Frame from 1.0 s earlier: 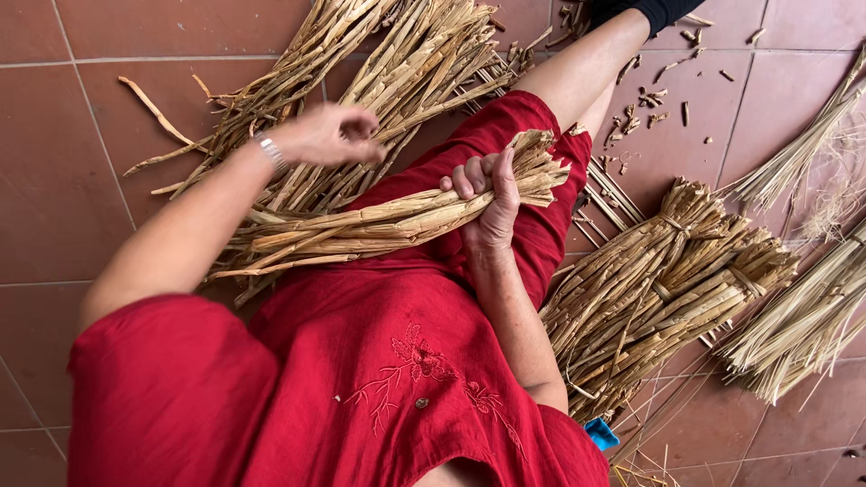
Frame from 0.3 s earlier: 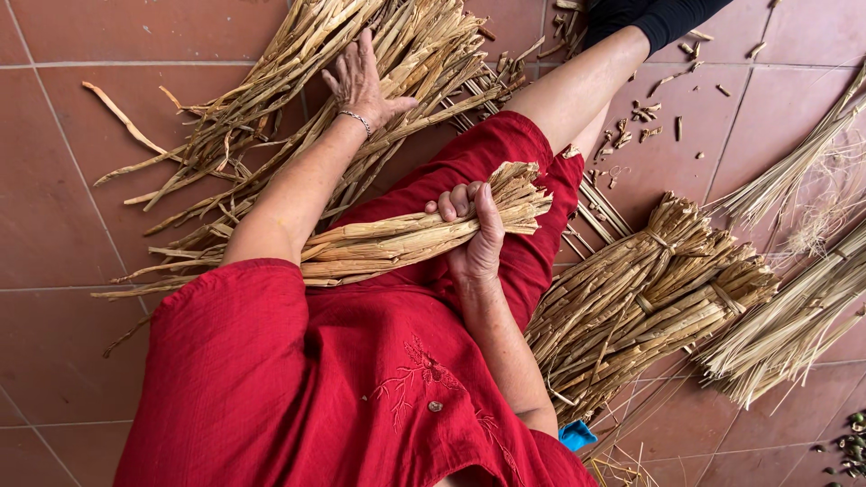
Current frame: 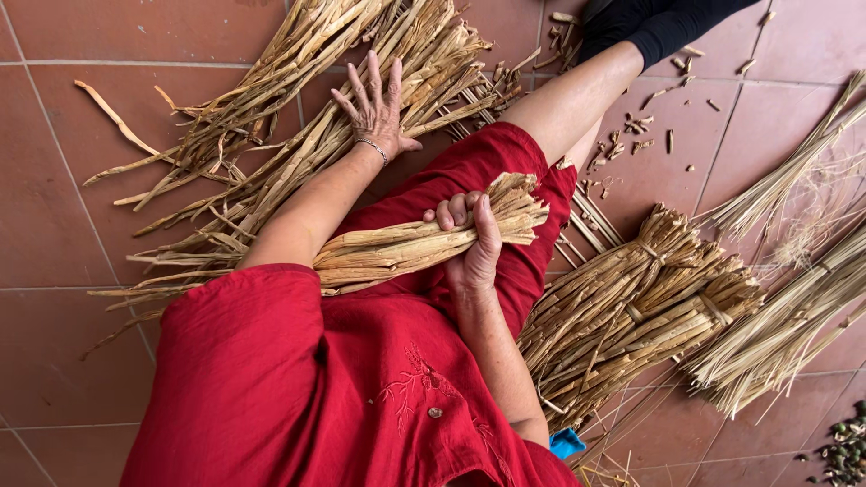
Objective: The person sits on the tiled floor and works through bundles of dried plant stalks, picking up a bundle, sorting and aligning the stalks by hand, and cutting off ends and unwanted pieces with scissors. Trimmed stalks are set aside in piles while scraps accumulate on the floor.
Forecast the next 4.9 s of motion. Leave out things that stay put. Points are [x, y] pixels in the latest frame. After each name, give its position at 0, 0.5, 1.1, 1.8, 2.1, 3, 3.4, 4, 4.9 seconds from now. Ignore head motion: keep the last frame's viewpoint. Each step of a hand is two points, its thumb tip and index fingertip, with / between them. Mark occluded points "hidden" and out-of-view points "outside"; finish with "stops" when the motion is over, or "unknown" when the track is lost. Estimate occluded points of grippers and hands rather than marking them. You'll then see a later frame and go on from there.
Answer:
loose bunch of dried stalks: [386, 252] [390, 251] [389, 251] [388, 234] [381, 222] [310, 122] [306, 90] [300, 50] [300, 50]
loose bunch of dried stalks: [332, 142] [340, 127] [341, 128] [357, 121] [357, 121] [357, 121] [357, 121] [357, 121] [320, 133]
left hand: [429, 144]/[397, 32] [402, 116]/[364, 21] [411, 120]/[384, 26] [420, 175]/[413, 170] [396, 231]/[398, 212] [310, 154]/[312, 121] unknown
right hand: [486, 199]/[470, 208] [488, 205]/[474, 210] [487, 204]/[472, 210] [499, 197]/[472, 170] [478, 188]/[449, 152] [451, 185]/[436, 153] [458, 187]/[438, 174] [463, 196]/[441, 180] [473, 195]/[451, 177]

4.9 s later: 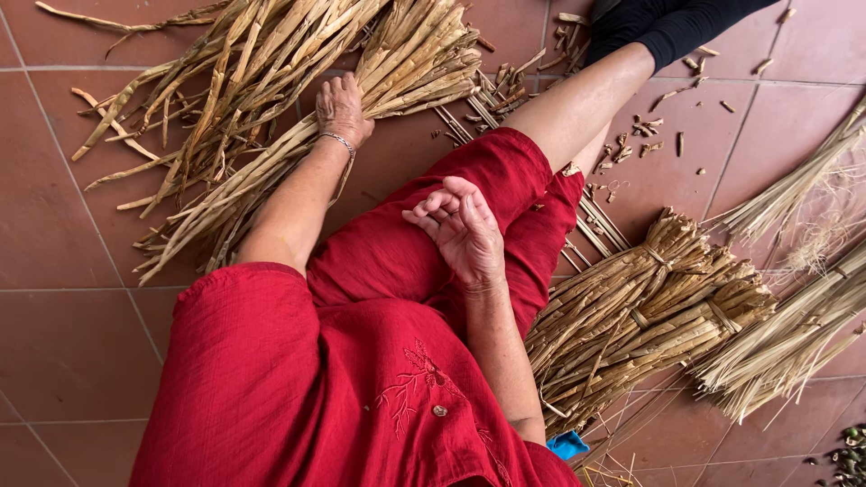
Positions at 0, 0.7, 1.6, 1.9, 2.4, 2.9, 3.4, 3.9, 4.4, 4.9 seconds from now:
loose bunch of dried stalks: [318, 135] [359, 208] [380, 279] [373, 290] [363, 281] [372, 317] [349, 273] [344, 270] [346, 267] [346, 262]
tied bundle of dried stalks: [605, 288] [605, 288] [605, 288] [605, 288] [605, 288] [605, 288] [605, 288] [557, 318] [544, 307] [549, 296]
left hand: [380, 120]/[351, 62] [347, 229]/[400, 166] [416, 311]/[497, 232] [449, 341]/[550, 263] [425, 267]/[451, 215] [383, 289]/[433, 225] [375, 276]/[431, 225] stops
right hand: [472, 201]/[449, 183] [441, 253]/[456, 161] [501, 288]/[495, 234] [473, 293]/[488, 240] [438, 293]/[475, 233] [487, 293]/[495, 236] [603, 341]/[606, 347] [571, 332]/[567, 336] [552, 316]/[553, 310] [593, 291]/[575, 300]

